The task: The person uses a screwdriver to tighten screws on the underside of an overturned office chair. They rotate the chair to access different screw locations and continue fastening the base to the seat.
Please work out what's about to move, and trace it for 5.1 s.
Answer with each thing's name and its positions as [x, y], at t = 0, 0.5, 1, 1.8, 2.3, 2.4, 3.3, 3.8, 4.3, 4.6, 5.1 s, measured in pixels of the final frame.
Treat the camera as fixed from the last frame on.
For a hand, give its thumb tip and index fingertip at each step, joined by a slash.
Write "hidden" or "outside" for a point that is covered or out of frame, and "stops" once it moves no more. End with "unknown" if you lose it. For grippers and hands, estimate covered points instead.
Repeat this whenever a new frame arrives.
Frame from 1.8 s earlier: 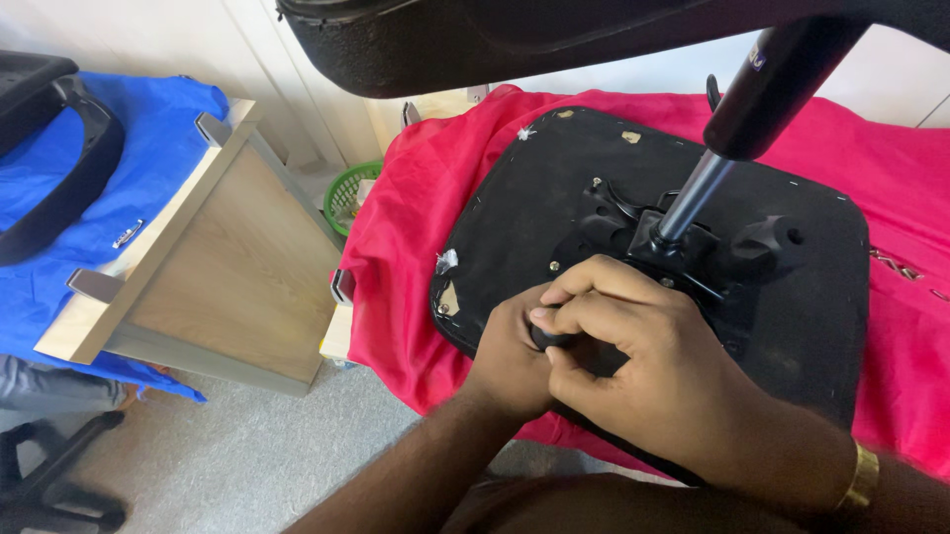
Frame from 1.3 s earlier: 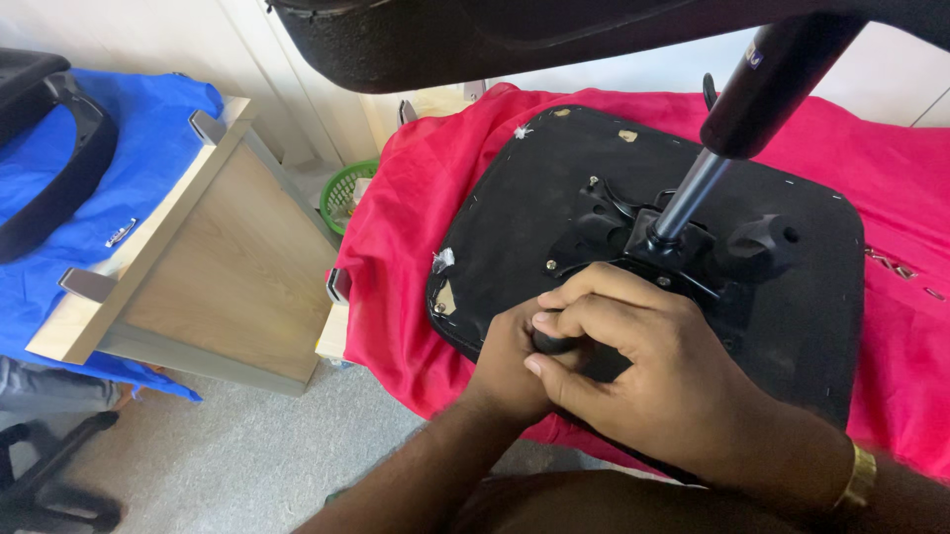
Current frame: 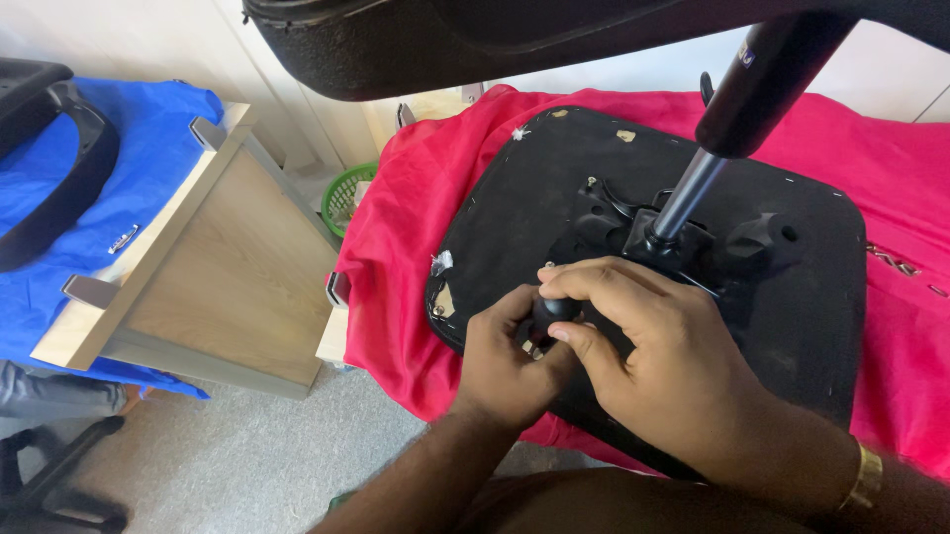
black-handled screwdriver: [552, 316] [541, 310] [542, 317] [530, 307] [535, 311] [534, 310] [541, 306] [541, 307] [539, 315] [537, 316] [537, 323]
left hand: [583, 333]/[574, 314] [575, 332]/[559, 311] [569, 335]/[552, 328] [562, 329]/[542, 323] [561, 335]/[545, 325] [563, 339]/[546, 322] [544, 336]/[536, 324] [550, 334]/[536, 327] [556, 335]/[548, 314] [559, 337]/[546, 322] [556, 341]/[545, 328]
right hand: [558, 331]/[554, 292] [552, 339]/[550, 306] [542, 346]/[558, 322] [533, 355]/[548, 280] [539, 338]/[544, 304] [539, 333]/[546, 301] [543, 328]/[549, 292] [547, 330]/[551, 294] [546, 337]/[542, 299] [532, 341]/[536, 303] [530, 347]/[531, 304]

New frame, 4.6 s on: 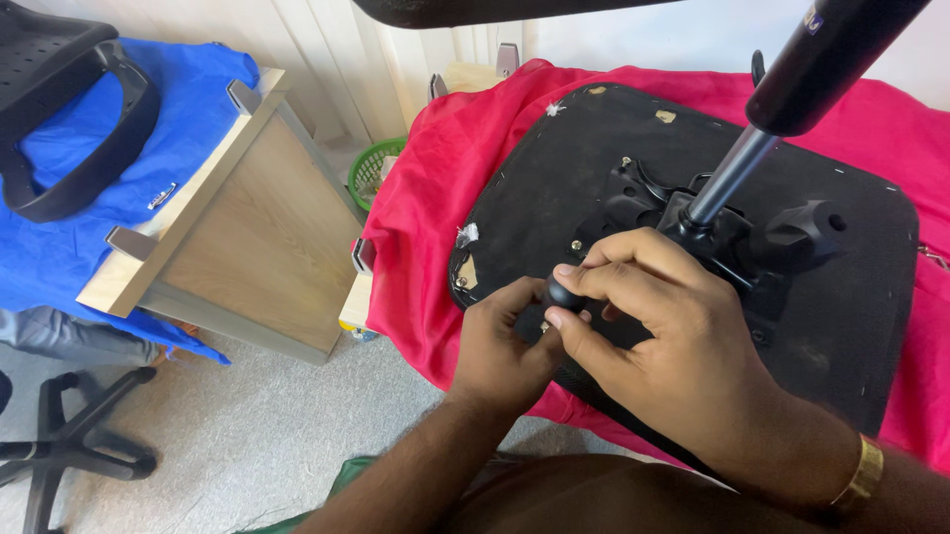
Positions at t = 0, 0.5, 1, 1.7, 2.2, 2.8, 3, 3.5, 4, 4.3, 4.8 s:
black-handled screwdriver: [563, 295] [562, 302] [564, 300] [561, 306] [563, 304] [550, 309] [552, 307] [562, 312] [569, 315] [572, 296] [574, 293]
left hand: [582, 319]/[569, 303] [579, 322]/[568, 309] [576, 320]/[570, 285] [590, 326]/[569, 299] [576, 322]/[564, 301] [580, 321]/[560, 302] [581, 321]/[556, 304] [586, 321]/[552, 304] [599, 326]/[589, 305] [595, 321]/[580, 300] [597, 310]/[569, 297]
right hand: [558, 318]/[564, 280] [556, 325]/[559, 281] [557, 320]/[554, 276] [558, 329]/[555, 283] [560, 328]/[558, 278] [538, 330]/[533, 281] [543, 330]/[536, 283] [556, 331]/[548, 286] [551, 330]/[551, 287] [564, 316]/[566, 269] [569, 311]/[581, 276]

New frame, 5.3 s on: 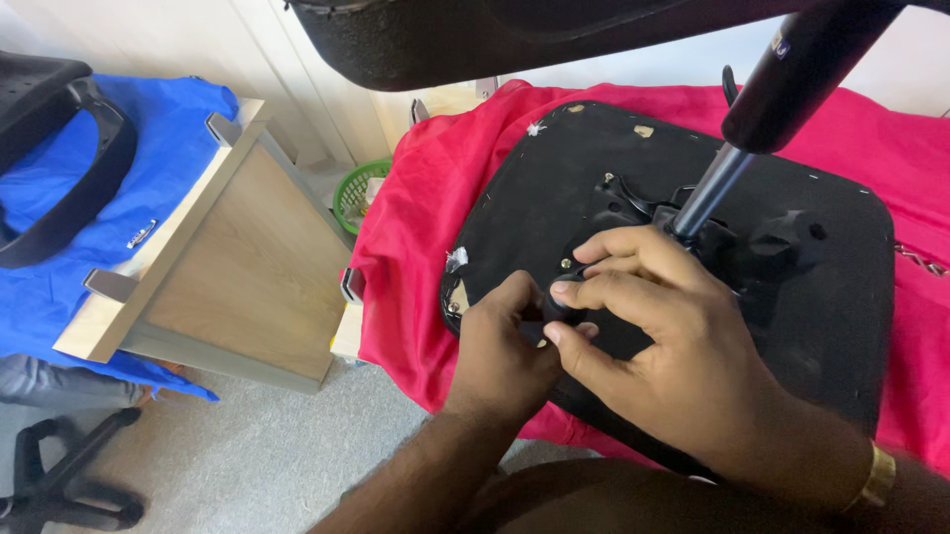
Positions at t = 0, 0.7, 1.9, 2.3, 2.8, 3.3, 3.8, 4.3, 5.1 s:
black-handled screwdriver: [561, 307] [557, 301] [562, 300] [559, 294] [561, 288] [559, 282] [564, 284] [558, 294] [561, 298]
left hand: [583, 328]/[539, 322] [563, 330]/[546, 321] [567, 335]/[562, 317] [567, 329]/[556, 321] [572, 318]/[552, 316] [573, 324]/[550, 308] [571, 325]/[555, 309] [562, 326]/[541, 317] [562, 327]/[549, 314]
right hand: [561, 332]/[564, 291] [552, 326]/[562, 294] [555, 324]/[572, 299] [552, 314]/[567, 286] [555, 310]/[568, 279] [570, 297]/[573, 273] [562, 311]/[574, 279] [555, 321]/[573, 295] [557, 327]/[570, 296]

